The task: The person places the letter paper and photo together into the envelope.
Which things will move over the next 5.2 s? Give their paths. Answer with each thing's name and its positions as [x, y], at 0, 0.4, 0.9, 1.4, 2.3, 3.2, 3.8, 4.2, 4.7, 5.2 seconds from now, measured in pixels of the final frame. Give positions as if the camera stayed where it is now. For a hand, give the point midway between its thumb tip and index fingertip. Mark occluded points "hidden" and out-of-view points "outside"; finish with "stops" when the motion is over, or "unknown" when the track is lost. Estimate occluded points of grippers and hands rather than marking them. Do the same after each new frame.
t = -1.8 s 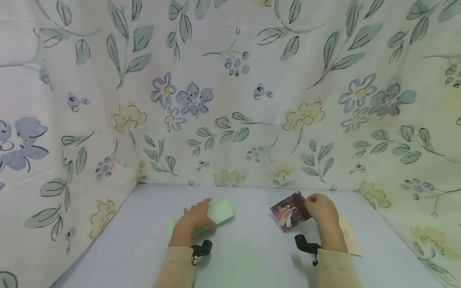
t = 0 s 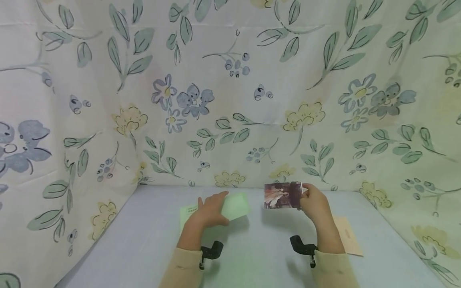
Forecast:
dark printed photo: [283, 196] [274, 195] [275, 195] [272, 196] [269, 202] [270, 203] [265, 203] [261, 201] stops
right hand: [305, 192] [297, 188] [297, 188] [295, 190] [289, 195] [285, 196] [279, 193] [280, 189] [277, 189] [275, 191]

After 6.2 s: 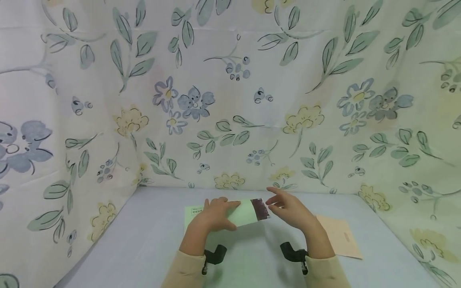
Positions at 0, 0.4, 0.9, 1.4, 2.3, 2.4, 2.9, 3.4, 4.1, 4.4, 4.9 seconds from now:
light green envelope: [220, 216] [220, 214] [222, 214] [223, 216] [226, 216] [227, 215] [234, 217] [238, 217] [234, 218] [231, 218] [227, 219]
left hand: [237, 217] [237, 215] [238, 215] [240, 216] [243, 217] [244, 217] [250, 218] [255, 219] [248, 220] [244, 219] [241, 219]
right hand: [268, 198] [266, 201] [262, 203] [260, 205] [257, 205] [257, 204] [260, 197] [256, 203] [269, 201] [278, 206] [301, 215]

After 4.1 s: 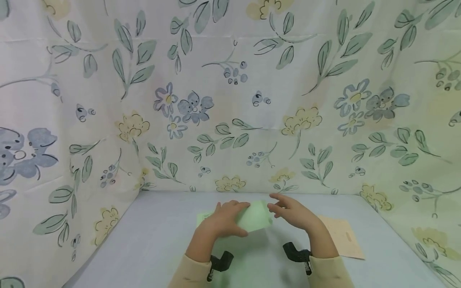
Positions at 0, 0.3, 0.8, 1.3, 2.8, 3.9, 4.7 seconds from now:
light green envelope: [234, 219] [231, 220] [227, 221] [225, 218] stops
peach letter paper: [341, 238] [341, 238] [341, 238] [338, 238] [329, 235] [325, 234] [315, 227]
left hand: [248, 221] [244, 221] [242, 220] [238, 218] stops
right hand: [269, 202] [278, 207] [302, 216] [335, 229] [329, 236] [335, 237] [335, 222]

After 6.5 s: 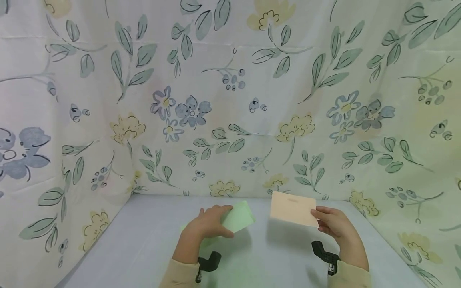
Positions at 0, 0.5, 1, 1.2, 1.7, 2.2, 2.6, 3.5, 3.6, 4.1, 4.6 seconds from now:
peach letter paper: [294, 210] [290, 209] [282, 213] [279, 213] [276, 211] [276, 209] [275, 209] [276, 217] [276, 217] [277, 216] [272, 216]
left hand: [232, 222] [233, 223] [235, 224] [235, 224] [235, 225] [234, 226] [234, 226] [239, 230] stops
right hand: [313, 212] [308, 212] [299, 213] [297, 213] [294, 211] [294, 205] [293, 209] [293, 218] [293, 217] [291, 214] [285, 214]

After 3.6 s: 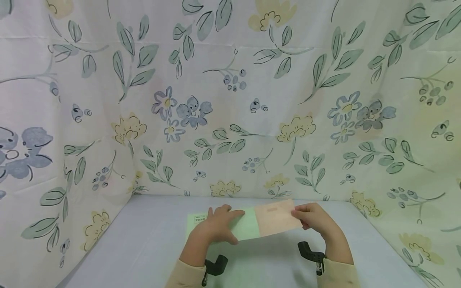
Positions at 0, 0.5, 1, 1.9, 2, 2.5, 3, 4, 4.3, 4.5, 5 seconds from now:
peach letter paper: [277, 218] [278, 216] [273, 217] [264, 217] [264, 217] [261, 216] [261, 215] [264, 215] [264, 215] [264, 215] hidden
right hand: [294, 218] [292, 214] [286, 214] [273, 217] [273, 217] [274, 215] [272, 215] [274, 212] [269, 214] [268, 213] unknown

